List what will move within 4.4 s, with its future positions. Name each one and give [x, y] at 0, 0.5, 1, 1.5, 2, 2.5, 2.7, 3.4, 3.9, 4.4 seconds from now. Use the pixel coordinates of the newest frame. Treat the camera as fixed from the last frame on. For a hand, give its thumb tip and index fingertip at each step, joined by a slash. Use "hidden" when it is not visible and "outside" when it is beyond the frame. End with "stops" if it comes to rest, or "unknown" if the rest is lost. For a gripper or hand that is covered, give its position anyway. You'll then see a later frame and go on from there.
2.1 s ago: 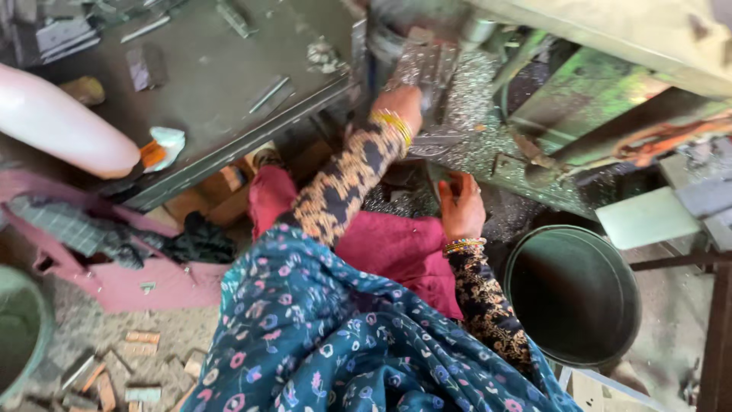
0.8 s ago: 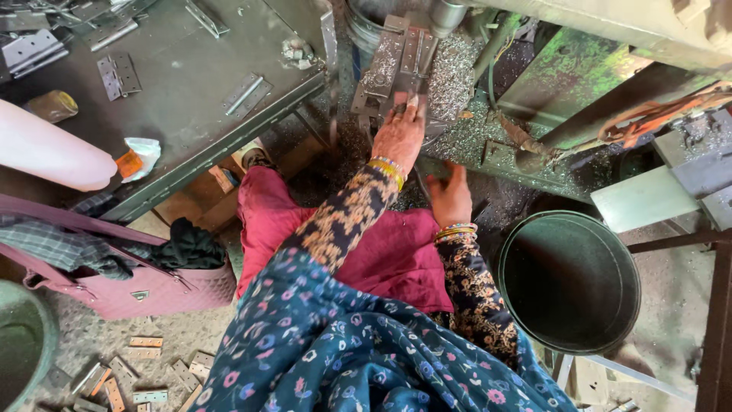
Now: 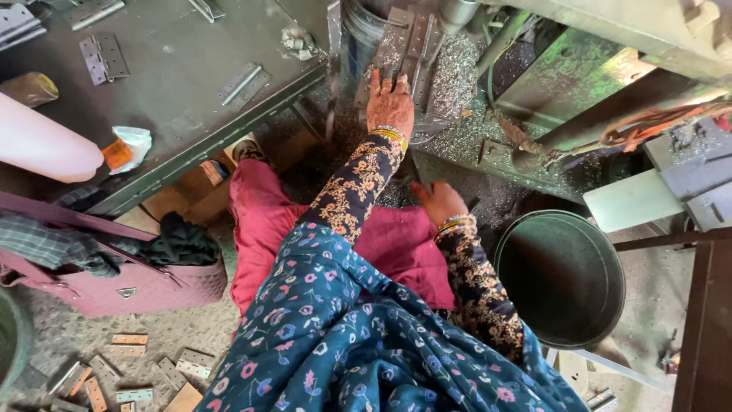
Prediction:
steel butt hinge: [412, 76] [416, 60] [420, 47] [415, 39] [405, 117] [404, 88] [408, 73] [408, 55] [413, 45] [421, 42]
metal machine lever handle: [419, 181] [419, 186] [417, 200] [415, 197] [420, 169] [415, 168] [419, 174] [417, 187] [423, 178] [428, 184]
left hand: [410, 97]/[404, 86] [410, 93]/[405, 81] [420, 70]/[412, 69] [415, 73]/[412, 61] [411, 123]/[416, 113] [410, 112]/[404, 82] [405, 104]/[400, 102] [411, 78]/[407, 70] [413, 71]/[409, 63] [314, 63]/[308, 55]
right hand: [413, 193]/[426, 197] [414, 200]/[427, 203] [412, 201]/[426, 202] [410, 208]/[425, 203] [429, 162]/[443, 150] [409, 181]/[430, 176] [410, 193]/[426, 188] [408, 196]/[422, 192] [407, 199]/[423, 203] [443, 178]/[455, 166]

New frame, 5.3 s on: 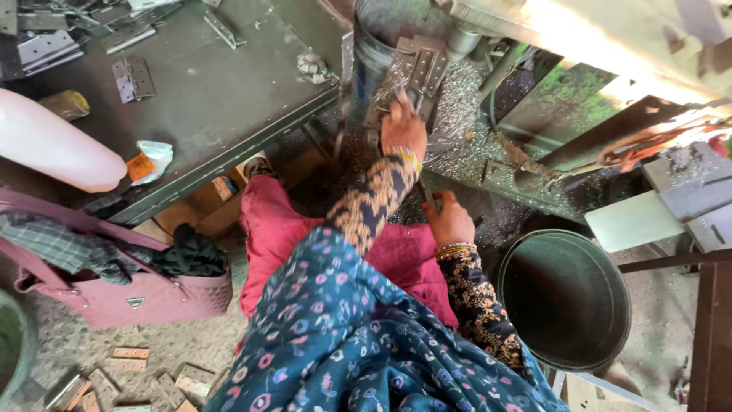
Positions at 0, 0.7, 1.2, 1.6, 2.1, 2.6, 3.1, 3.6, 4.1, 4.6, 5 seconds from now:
steel butt hinge: [406, 103] [415, 90] [424, 74] [419, 67] [413, 117] [422, 94] [419, 95] [419, 81] [418, 75] [427, 74] [427, 74]
metal machine lever handle: [428, 195] [430, 194] [428, 207] [425, 210] [431, 188] [430, 193] [422, 218] [424, 216] [432, 208] [439, 200] [449, 184]
left hand: [404, 108]/[396, 96] [416, 120]/[413, 113] [424, 101]/[416, 94] [423, 103]/[420, 93] [415, 130]/[418, 114] [422, 125]/[414, 113] [421, 124]/[415, 119] [421, 107]/[416, 93] [428, 102]/[423, 91] [370, 81]/[366, 77] [253, 40]/[221, 39]
right hand: [425, 205]/[438, 198] [423, 213]/[438, 217] [422, 222]/[436, 222] [422, 222]/[438, 221] [442, 187]/[448, 178] [423, 200]/[436, 194] [421, 219]/[433, 218] [421, 221]/[432, 219] [421, 224]/[439, 222] [440, 219]/[451, 210] [467, 175]/[474, 171]

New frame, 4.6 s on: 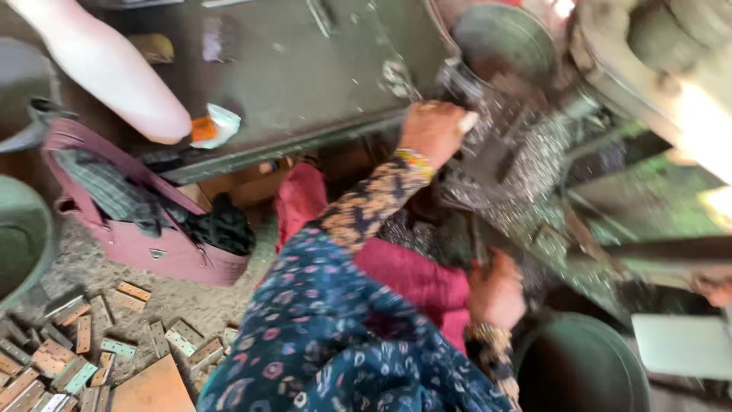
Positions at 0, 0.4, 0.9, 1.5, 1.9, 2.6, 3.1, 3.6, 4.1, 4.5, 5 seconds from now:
steel butt hinge: [512, 120] [512, 120] [512, 120] [512, 120] [523, 107] hidden hidden hidden hidden hidden hidden
steel butt hinge: [321, 16] [318, 7] [382, 85] [485, 143] [495, 131] [503, 119] [505, 106] [507, 144] [500, 136] [493, 135] [503, 127]
metal machine lever handle: [478, 246] [498, 234] [483, 231] [473, 234] [469, 238] [458, 253] [464, 246] [482, 239] [463, 240] [469, 239] [456, 257]
left hand: [448, 105]/[445, 100] [343, 29]/[313, 20] [369, 80]/[372, 69] [480, 170]/[477, 163] [488, 153]/[486, 140] [501, 142]/[499, 129] [496, 142]/[492, 133] [493, 160]/[494, 155] [482, 162]/[480, 150] [481, 160]/[481, 151] [489, 151]/[488, 144]
right hand: [473, 265]/[487, 260] [522, 236]/[530, 233] [485, 240]/[497, 240] [456, 249]/[475, 245] [453, 255]/[468, 257] [451, 261]/[462, 265] [457, 256]/[483, 257] [482, 233]/[493, 233] [451, 254]/[466, 256] [448, 256]/[460, 257] [453, 258]/[470, 258]

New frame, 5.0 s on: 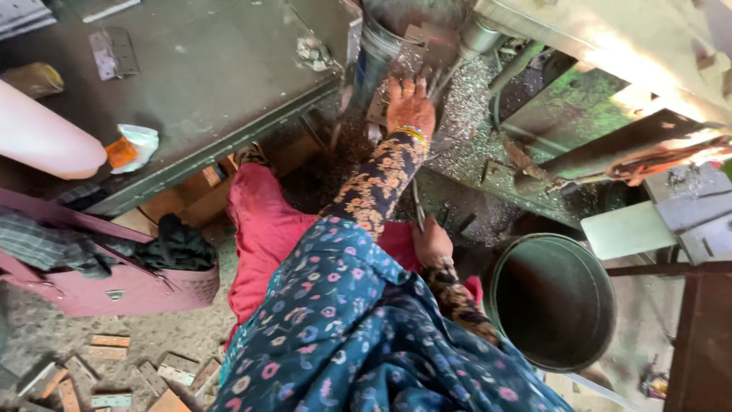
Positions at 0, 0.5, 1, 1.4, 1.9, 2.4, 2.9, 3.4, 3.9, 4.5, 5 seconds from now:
steel butt hinge: [426, 78] [420, 68] [411, 60] [431, 70] [431, 70] [431, 70] [431, 70] [430, 60] hidden hidden hidden
steel butt hinge: [113, 54] [113, 54] [113, 54] [106, 47] [233, 65] [224, 109] [415, 111] [416, 93] [419, 83] [425, 73] [425, 62]
metal machine lever handle: [420, 215] [418, 211] [425, 207] [435, 194] [435, 194] [422, 196] [425, 200] [419, 205] [417, 211] [420, 191] [419, 209]
left hand: [421, 105]/[420, 99] [431, 90]/[428, 82] [410, 79]/[405, 70] [161, 56]/[92, 32] [258, 83]/[236, 61] [236, 91]/[236, 71] [413, 131]/[411, 118] [418, 117]/[411, 108] [418, 114]/[413, 93] [422, 106]/[415, 98] [422, 100]/[416, 87]
right hand: [418, 217]/[433, 213] [416, 215]/[429, 209] [415, 226]/[425, 227] [465, 184]/[469, 180] [453, 177]/[460, 176] [429, 196]/[437, 196] [415, 202]/[429, 194] [413, 212]/[431, 212] [409, 215]/[423, 217] [413, 216]/[430, 217] [415, 214]/[429, 217]

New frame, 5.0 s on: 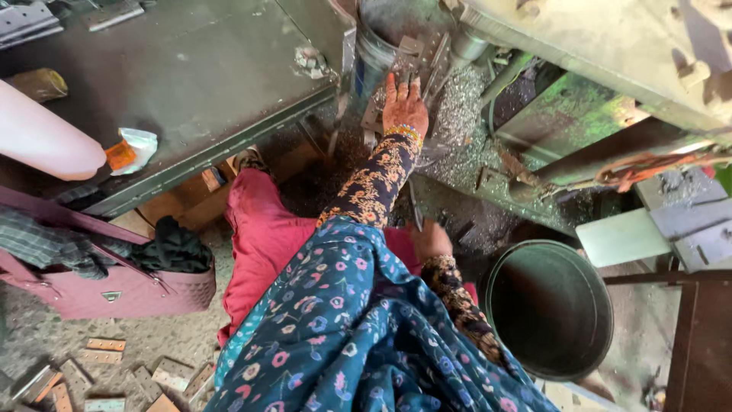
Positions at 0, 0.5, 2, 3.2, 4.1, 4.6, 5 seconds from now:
steel butt hinge: [421, 71] [417, 75] [411, 110] [421, 78] [408, 70] [426, 78] [426, 78]
steel butt hinge: hidden hidden hidden hidden hidden outside [196, 23]
metal machine lever handle: [416, 215] [414, 216] [420, 192] [415, 218] [422, 218] [436, 175] [436, 175]
left hand: [419, 107]/[413, 95] [420, 98]/[416, 88] [416, 130]/[412, 122] [425, 95]/[420, 82] [408, 93]/[412, 85] [199, 10]/outside unknown
right hand: [412, 220]/[426, 224] [409, 224]/[424, 224] [415, 199]/[432, 195] [412, 221]/[422, 224] [415, 229]/[430, 229] [483, 172]/[486, 171] [501, 189]/[502, 191]

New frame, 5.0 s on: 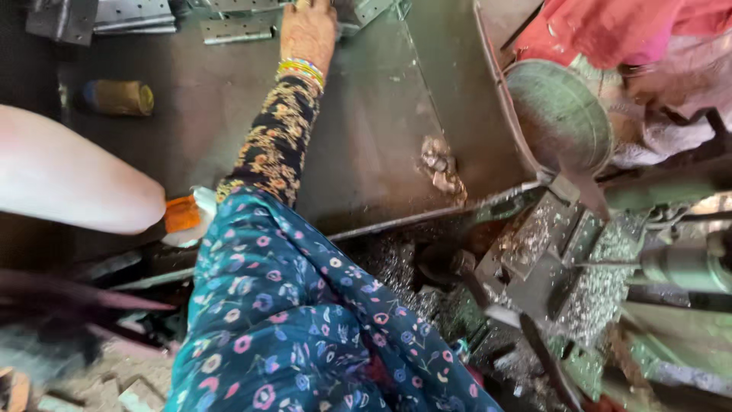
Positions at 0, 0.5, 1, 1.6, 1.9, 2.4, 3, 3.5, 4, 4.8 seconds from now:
steel butt hinge: [575, 235] [575, 235] [575, 235] [575, 235] [575, 235] [575, 235] [590, 228] hidden hidden hidden
steel butt hinge: [320, 51] [345, 120] [332, 133] [304, 141] [492, 217] [520, 239] [527, 225] [542, 212] [552, 199] [547, 199]
small stack of steel hinges: hidden [351, 115] [343, 129] [332, 139] [326, 141] stops
metal machine lever handle: [549, 368] [517, 398] [500, 372] [497, 370] [490, 351] [488, 349] [472, 338] [487, 328] [476, 332] [494, 336]
right hand: [597, 371]/[595, 371] [502, 379]/[519, 373] [475, 372]/[498, 356] [470, 370]/[494, 355] [471, 358]/[496, 345] [474, 352]/[491, 340] [463, 344]/[477, 345] [465, 343]/[480, 347] [464, 338]/[478, 342] [494, 349]/[521, 347]

